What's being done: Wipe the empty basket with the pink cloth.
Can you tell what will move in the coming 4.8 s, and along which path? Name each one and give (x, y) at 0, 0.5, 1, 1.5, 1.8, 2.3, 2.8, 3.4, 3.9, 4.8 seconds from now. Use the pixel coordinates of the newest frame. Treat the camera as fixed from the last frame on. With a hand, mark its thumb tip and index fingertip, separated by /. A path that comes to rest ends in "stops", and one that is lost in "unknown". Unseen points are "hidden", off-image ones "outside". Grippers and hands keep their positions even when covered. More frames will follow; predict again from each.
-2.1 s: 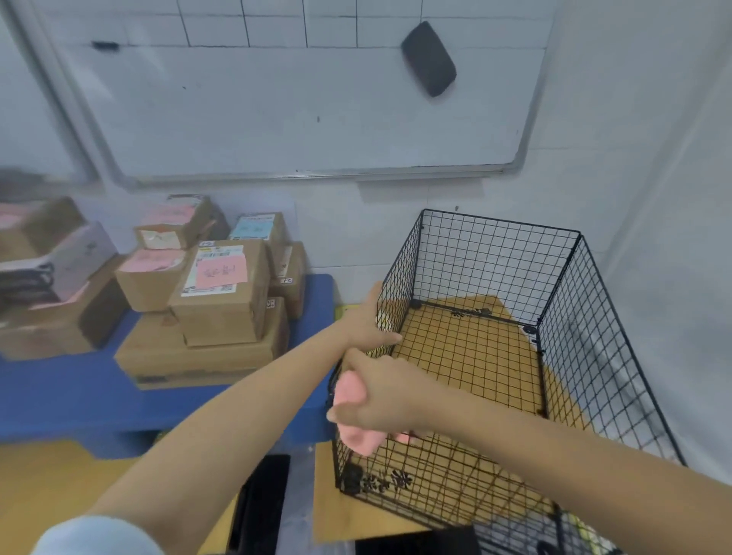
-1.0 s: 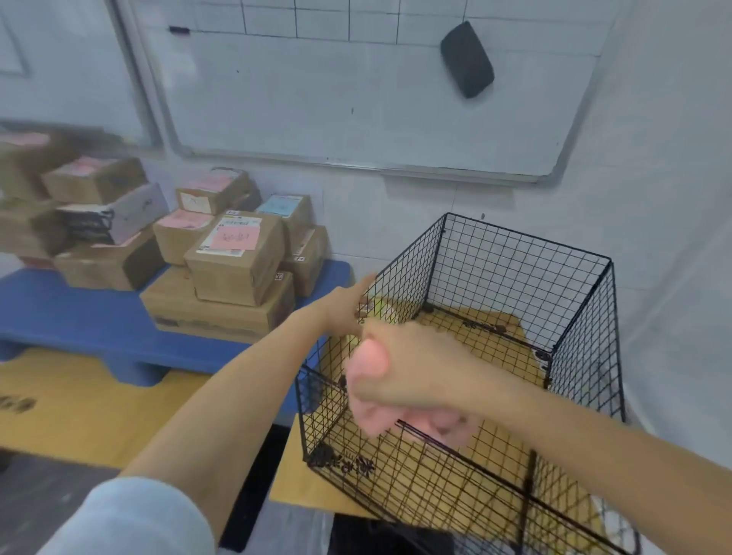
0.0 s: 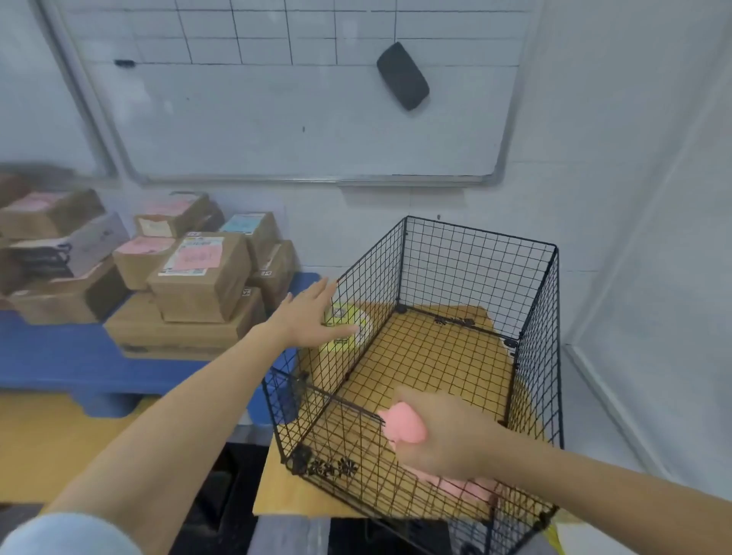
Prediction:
black wire basket: (426, 378) (467, 382) (464, 378) (509, 377) (505, 363) (501, 344) (504, 344) (496, 348) (504, 361) (509, 357)
pink cloth: (421, 446) (491, 457) (512, 484) (511, 470) (441, 438) (439, 422) (420, 414) (494, 372) (473, 380) (561, 375)
left hand: (360, 326)/(336, 279) (384, 390)/(362, 413) (372, 390)/(346, 417) (428, 371)/(404, 330) (397, 358)/(330, 308) (375, 348)/(340, 286) (370, 351)/(336, 287) (372, 326)/(310, 286) (446, 349)/(426, 379) (447, 339)/(422, 337)
right hand: (384, 443)/(386, 413) (451, 462)/(439, 438) (491, 496)/(481, 473) (490, 483)/(491, 459) (421, 449)/(425, 417) (438, 441)/(412, 405) (422, 450)/(403, 413) (485, 395)/(483, 376) (468, 406)/(453, 381) (558, 396)/(556, 382)

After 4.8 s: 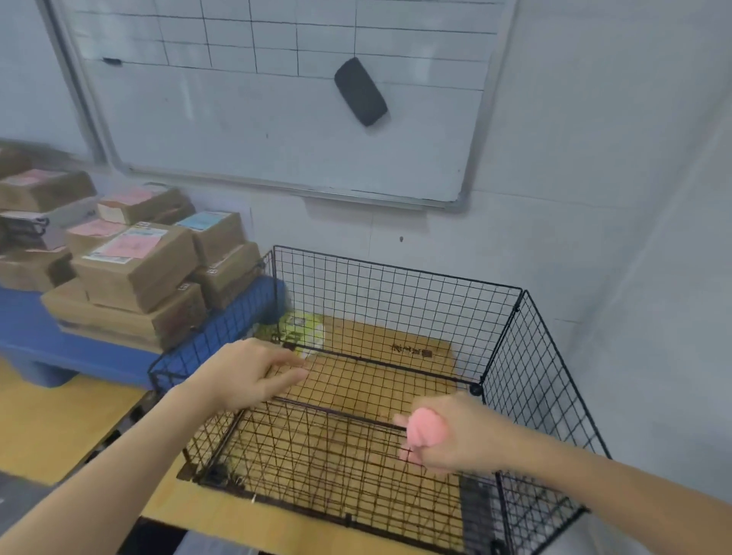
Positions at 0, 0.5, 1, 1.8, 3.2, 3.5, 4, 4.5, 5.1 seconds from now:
black wire basket: (377, 400) (402, 399) (379, 407) (368, 432) (395, 464) (399, 462) (387, 434) (347, 389) (361, 347)
pink cloth: (423, 433) (447, 458) (332, 461) (261, 491) (505, 515) (545, 494) (465, 447) (340, 369) (347, 335)
left hand: (307, 368)/(308, 361) (306, 322)/(302, 309) (306, 358)/(255, 309) (300, 374)/(265, 316) (315, 428)/(267, 339) (314, 422)/(267, 338) (286, 365)/(251, 309) (259, 299)/(263, 255) (335, 258)/(351, 231)
right hand: (412, 456)/(415, 440) (433, 471)/(429, 459) (308, 471)/(319, 432) (233, 505)/(253, 463) outside/(497, 523) (539, 535)/(537, 501) (419, 453)/(422, 415) (306, 367)/(328, 331) (333, 322)/(362, 320)

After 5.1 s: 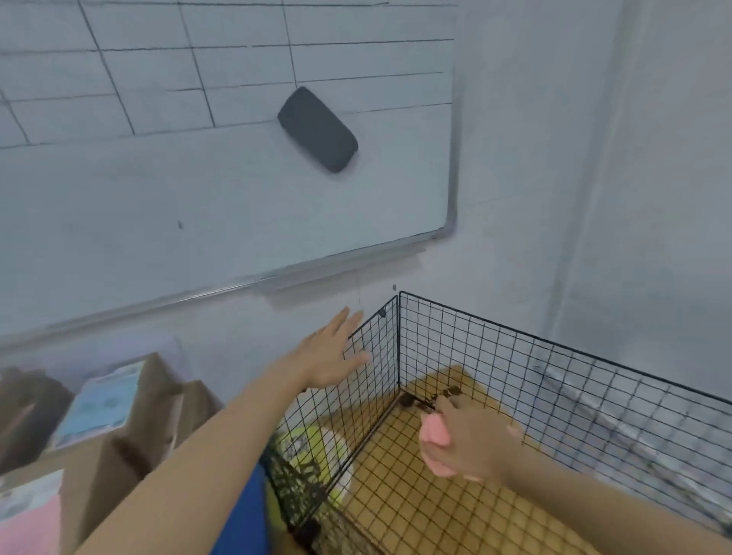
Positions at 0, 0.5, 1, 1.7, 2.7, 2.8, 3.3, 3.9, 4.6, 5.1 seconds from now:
black wire basket: (486, 452) (453, 452) (442, 444) (442, 438) (426, 413) (428, 415) (422, 413) (424, 417) (420, 425) (429, 430)
pink cloth: (438, 442) (409, 434) (400, 450) (392, 358) (386, 346) (385, 347) (383, 371) (385, 398) (358, 424) (340, 392)
left hand: (371, 354)/(362, 308) (395, 315)/(390, 295) (398, 316)/(393, 296) (386, 296)/(390, 295) (378, 318)/(386, 302) (378, 319)/(387, 301) (373, 317)/(381, 306) (375, 317)/(379, 308) (370, 312)/(377, 309) (370, 311)/(377, 310)
right hand: (417, 437)/(432, 409) (386, 422)/(401, 404) (386, 459)/(390, 428) (381, 331)/(402, 319) (390, 309)/(395, 307) (390, 312)/(394, 313) (390, 347)/(391, 348) (399, 364)/(404, 374) (366, 389)/(368, 399) (337, 366)/(342, 367)

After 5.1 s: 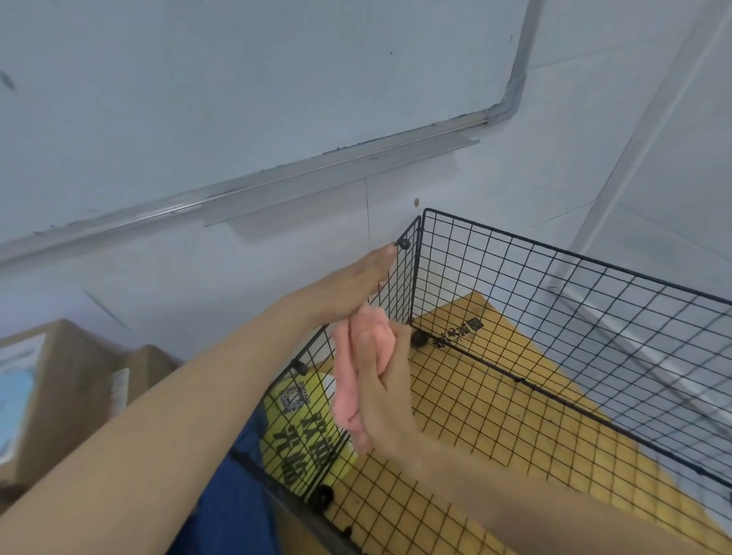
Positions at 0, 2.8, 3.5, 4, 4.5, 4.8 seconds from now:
black wire basket: (486, 412) (483, 415) (480, 406) (491, 417) (505, 427) (497, 420)
pink cloth: (359, 368) (363, 429) (381, 449) (401, 496) (436, 519) (379, 429)
left hand: (395, 245)/(398, 239) (408, 261)/(396, 240) (419, 279)/(398, 230) (417, 291)/(398, 230) stops
right hand: (352, 333)/(356, 329) (358, 438)/(367, 415) (333, 510)/(320, 483) (368, 547)/(366, 517) (421, 541)/(426, 515) (356, 440)/(359, 416)

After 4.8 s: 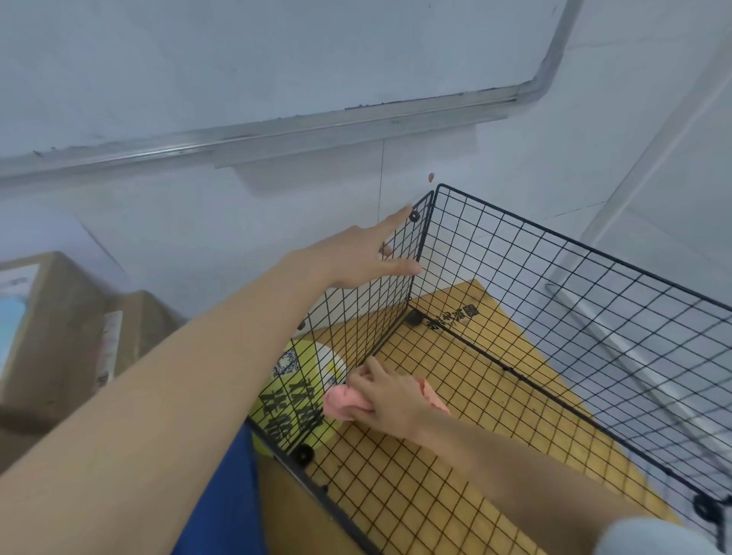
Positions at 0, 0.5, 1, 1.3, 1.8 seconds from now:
pink cloth: (366, 400) (401, 456) (427, 483) (409, 353) (407, 349)
right hand: (342, 409)/(347, 386) (375, 484)/(377, 458) (408, 504)/(416, 480) (406, 361)/(416, 344) (389, 354)/(397, 336)

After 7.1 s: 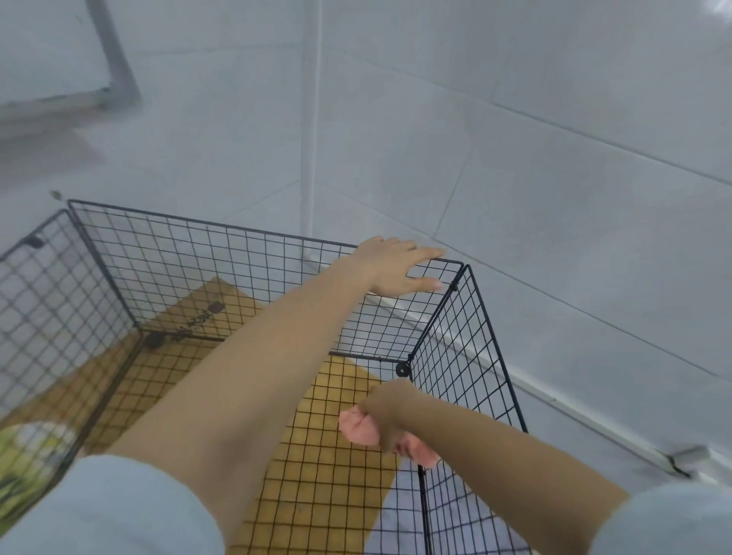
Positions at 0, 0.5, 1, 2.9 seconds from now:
black wire basket: (263, 395) (258, 396) (241, 375) (174, 359)
pink cloth: (375, 433) (318, 413) (222, 336) (204, 321)
left hand: (440, 280)/(442, 246) (311, 240)/(304, 220) (159, 217)/(156, 192) (143, 222)/(159, 195)
right hand: (384, 436)/(374, 416) (328, 415)/(287, 394) (227, 329)/(193, 315) (212, 354)/(205, 337)

